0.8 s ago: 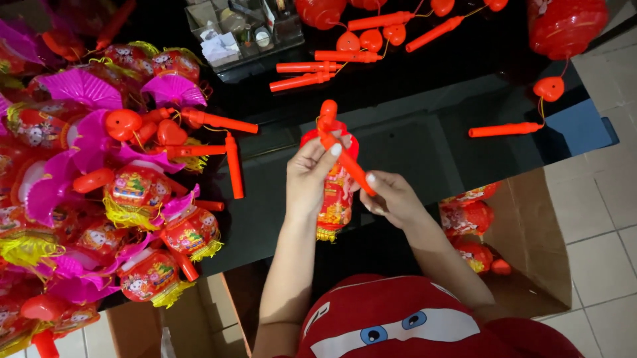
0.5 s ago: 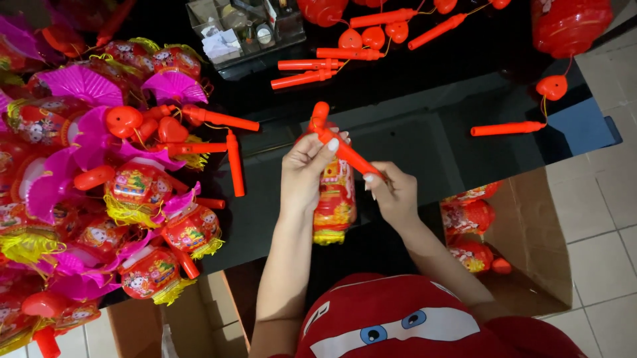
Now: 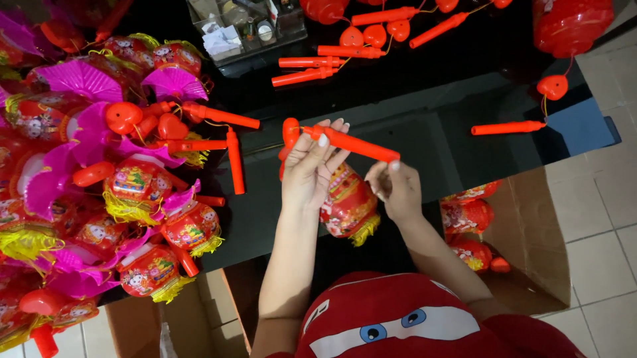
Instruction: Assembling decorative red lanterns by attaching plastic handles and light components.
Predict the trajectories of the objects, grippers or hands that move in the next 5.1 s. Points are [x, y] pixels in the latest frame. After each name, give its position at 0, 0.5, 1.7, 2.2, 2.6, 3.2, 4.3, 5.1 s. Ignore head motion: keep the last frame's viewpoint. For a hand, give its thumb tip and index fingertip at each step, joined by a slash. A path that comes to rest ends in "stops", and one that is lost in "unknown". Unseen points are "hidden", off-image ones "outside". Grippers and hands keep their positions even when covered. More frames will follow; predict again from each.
red lantern with yellow tassel and heart charm: [341, 196] [351, 198] [353, 200] [353, 201] [354, 202] [356, 201] [346, 197] [338, 204]
red plastic handle tube: [358, 146] [357, 150] [364, 151] [365, 154] [365, 157] [365, 155] [361, 165] [353, 179]
left hand: [325, 139]/[328, 121] [335, 141]/[336, 124] [330, 139]/[335, 123] [331, 141]/[337, 126] [330, 140]/[336, 125] [332, 141]/[338, 127] [315, 131]/[326, 124] [318, 127]/[333, 127]
right hand: [394, 160]/[368, 177] [383, 159]/[378, 172] [380, 166]/[387, 157] [380, 167]/[380, 156] [375, 173]/[380, 154] [378, 172]/[380, 151] [369, 181]/[371, 171] [341, 185]/[341, 174]

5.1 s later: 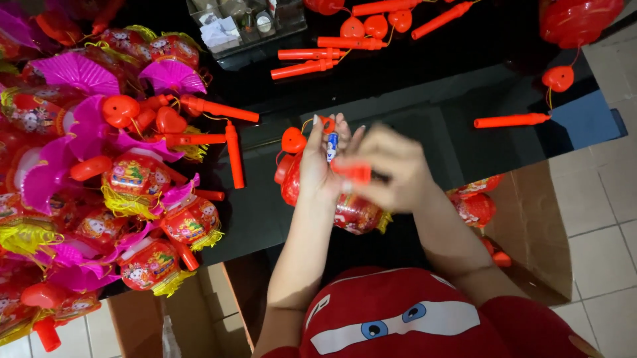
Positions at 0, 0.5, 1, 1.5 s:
red plastic handle tube: [353, 171] [370, 92] [353, 141] [363, 131]
blue and white batteries: [331, 146] [342, 151] [334, 136] [343, 121]
left hand: [318, 119]/[334, 119] [325, 119]/[342, 120] [316, 115]/[327, 113] [313, 115]/[318, 105]
right hand: [342, 178]/[341, 166] [384, 62]/[375, 69] [331, 151]/[337, 132] [344, 129]/[349, 137]

